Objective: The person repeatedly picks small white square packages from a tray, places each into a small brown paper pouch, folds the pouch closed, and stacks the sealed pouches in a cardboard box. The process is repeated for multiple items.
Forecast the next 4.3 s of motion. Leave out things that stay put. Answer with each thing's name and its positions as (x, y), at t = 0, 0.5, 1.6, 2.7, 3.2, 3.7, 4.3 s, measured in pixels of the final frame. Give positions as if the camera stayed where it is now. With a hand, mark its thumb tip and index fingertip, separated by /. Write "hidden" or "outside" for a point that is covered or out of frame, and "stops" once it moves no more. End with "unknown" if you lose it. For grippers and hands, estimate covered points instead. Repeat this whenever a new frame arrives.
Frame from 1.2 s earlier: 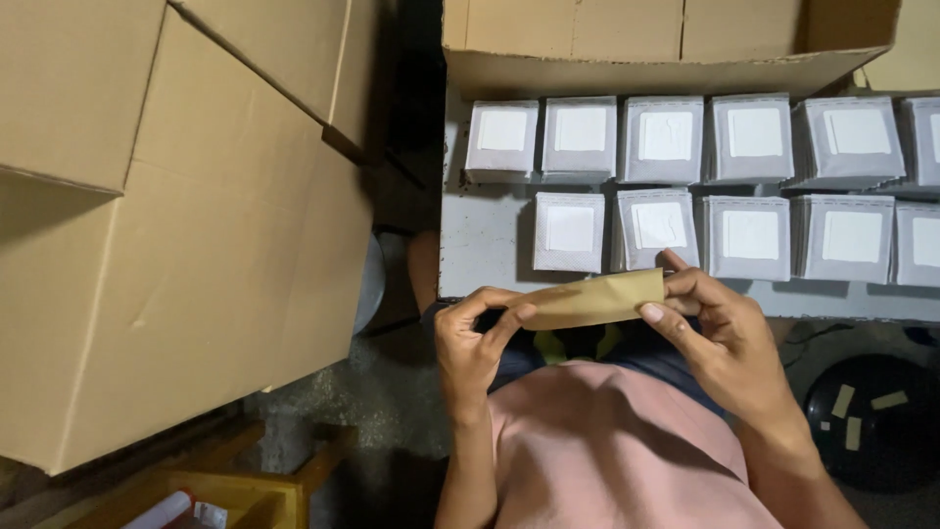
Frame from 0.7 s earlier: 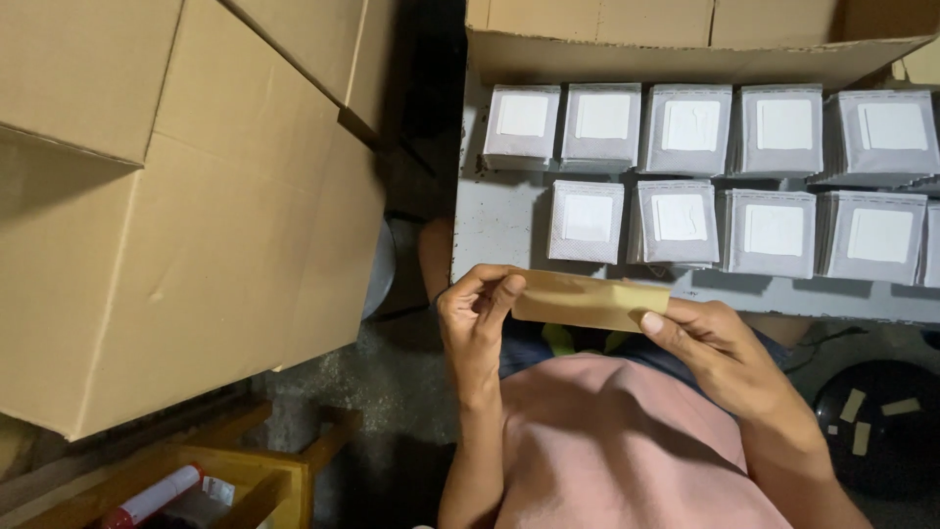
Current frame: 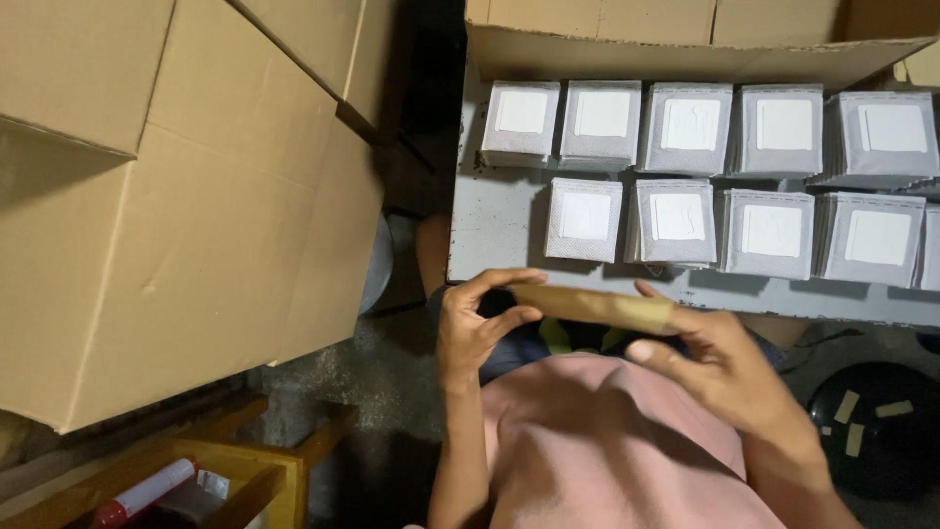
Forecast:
brown paper pouch: (593, 306) (569, 302) (440, 260) (484, 245) (513, 246) (510, 248) (518, 248)
white square sachet: (583, 217) (583, 217) (583, 217) (652, 217) (627, 269) (606, 269) (597, 272)
left hand: (543, 313)/(537, 275) (488, 303)/(482, 250) (443, 269)/(389, 240) (479, 242)/(425, 224) (499, 241)/(461, 222) (527, 248)/(450, 229) (543, 248)/(462, 228)
right hand: (631, 354)/(612, 300) (599, 382)/(587, 322) (563, 287)/(558, 241) (721, 219)/(707, 202) (613, 276)/(636, 269) (609, 269)/(614, 261) (593, 274)/(601, 250)

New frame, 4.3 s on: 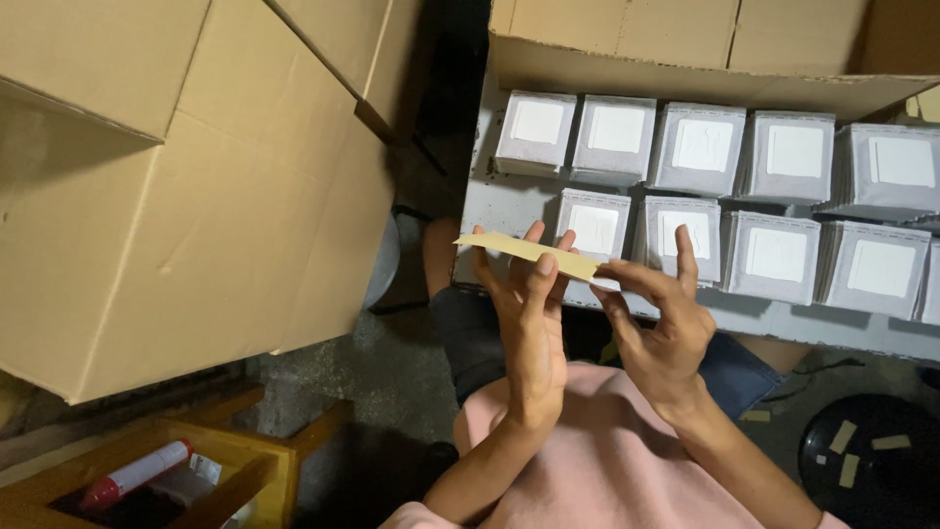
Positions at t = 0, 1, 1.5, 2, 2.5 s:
brown paper pouch: (529, 253) (561, 274) (638, 255) (588, 299) (552, 254)
left hand: (553, 254)/(474, 230) (519, 275)/(525, 230) (571, 294)/(552, 341) (553, 263)/(566, 285) (500, 224)/(514, 259)
right hand: (600, 283)/(610, 261) (599, 293)/(598, 245) (677, 235)/(671, 220) (596, 284)/(601, 270) (574, 315)/(577, 339)

